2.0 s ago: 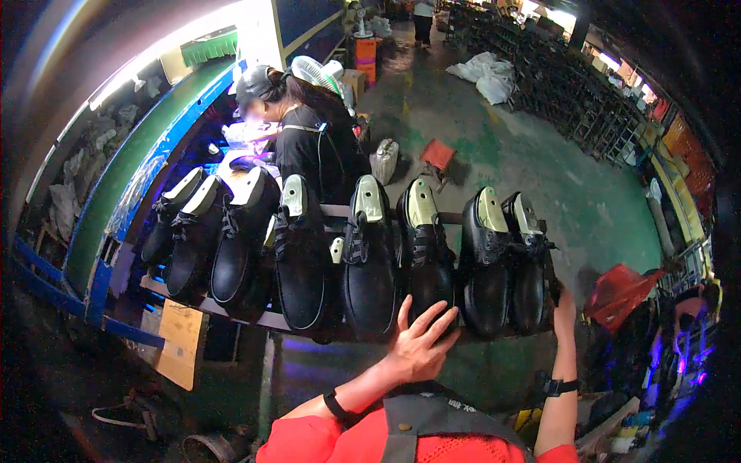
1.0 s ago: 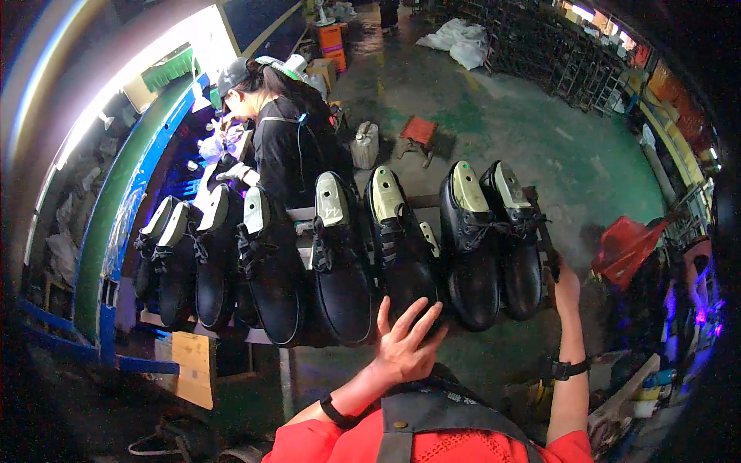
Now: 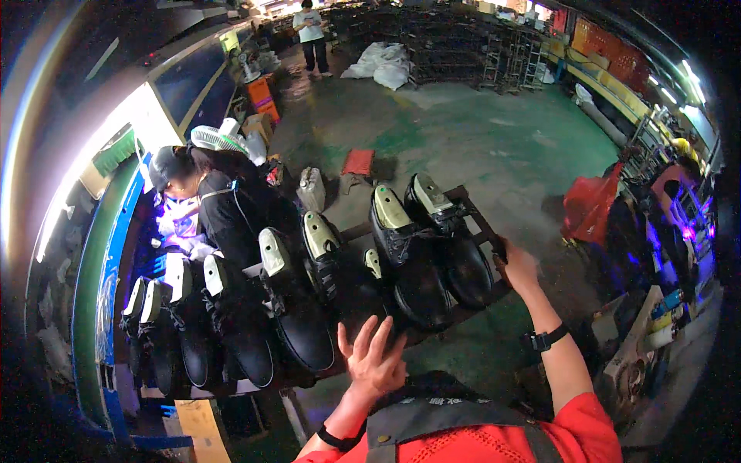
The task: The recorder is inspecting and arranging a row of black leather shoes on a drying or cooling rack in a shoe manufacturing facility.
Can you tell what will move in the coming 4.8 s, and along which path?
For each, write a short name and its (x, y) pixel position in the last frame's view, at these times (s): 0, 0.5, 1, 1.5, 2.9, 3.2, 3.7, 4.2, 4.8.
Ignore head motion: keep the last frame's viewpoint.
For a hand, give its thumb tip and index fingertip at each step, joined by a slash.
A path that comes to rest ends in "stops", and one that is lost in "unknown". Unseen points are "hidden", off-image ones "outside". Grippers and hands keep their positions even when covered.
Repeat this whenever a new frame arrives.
left hand: (397, 355)/(406, 338) (393, 354)/(401, 337) (391, 354)/(400, 338) (392, 354)/(400, 337) (401, 354)/(409, 336) (403, 353)/(409, 336) (403, 354)/(411, 336) (406, 354)/(413, 335) (326, 366)/(332, 351)
right hand: (497, 258)/(498, 238) (493, 257)/(495, 237) (492, 259)/(493, 237) (490, 258)/(492, 233) (497, 253)/(499, 233) (500, 256)/(501, 235) (501, 250)/(500, 232) (504, 238)/(499, 235) (525, 231)/(517, 224)

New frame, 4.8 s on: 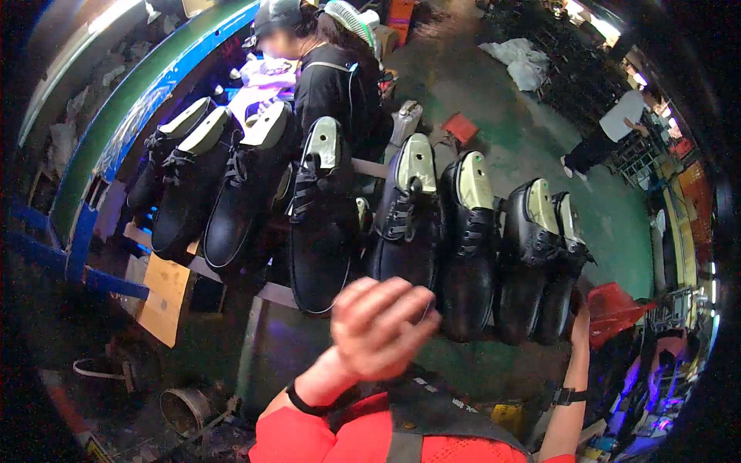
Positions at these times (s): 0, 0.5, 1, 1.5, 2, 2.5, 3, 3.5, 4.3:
black leather lace-up shoe on a pale last: (321, 216) (322, 196) (323, 205) (320, 216) (331, 212) stops
left hand: (406, 325)/(428, 315) (329, 270)/(342, 238) (325, 268)/(342, 248) (293, 292)/(310, 272) (266, 269)/(281, 247) (266, 280)/(279, 261) (259, 293)/(272, 277) (223, 303)/(237, 289) (209, 239)/(216, 215)
right hand: (578, 298)/(574, 287) (583, 316)/(589, 298) (590, 311)/(595, 299) (553, 400)/(571, 384) (496, 344)/(507, 311) (432, 283)/(452, 252) (428, 283)/(440, 255) (432, 282)/(443, 255) (440, 289)/(451, 264)

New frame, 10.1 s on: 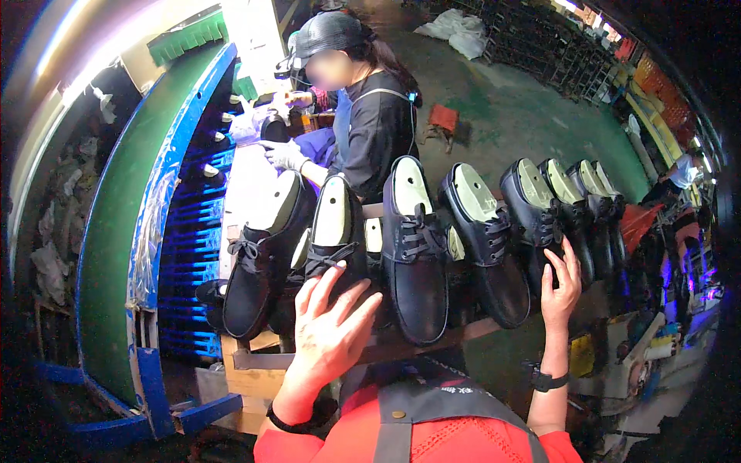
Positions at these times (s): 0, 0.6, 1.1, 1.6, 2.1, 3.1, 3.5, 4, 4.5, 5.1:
right hand: (549, 267)/(548, 252) (549, 266)/(548, 251) (549, 266)/(548, 251) (547, 267)/(546, 252) (546, 266)/(545, 251) (541, 266)/(541, 251) (537, 269)/(541, 251) (534, 265)/(559, 234) (517, 269)/(559, 228) (519, 271)/(559, 227)

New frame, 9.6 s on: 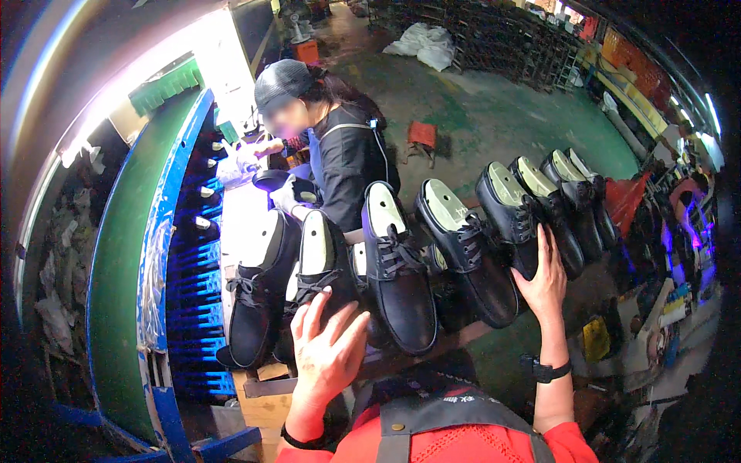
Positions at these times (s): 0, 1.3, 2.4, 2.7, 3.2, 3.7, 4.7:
right hand: (515, 270)/(542, 222) (490, 268)/(525, 220) stops

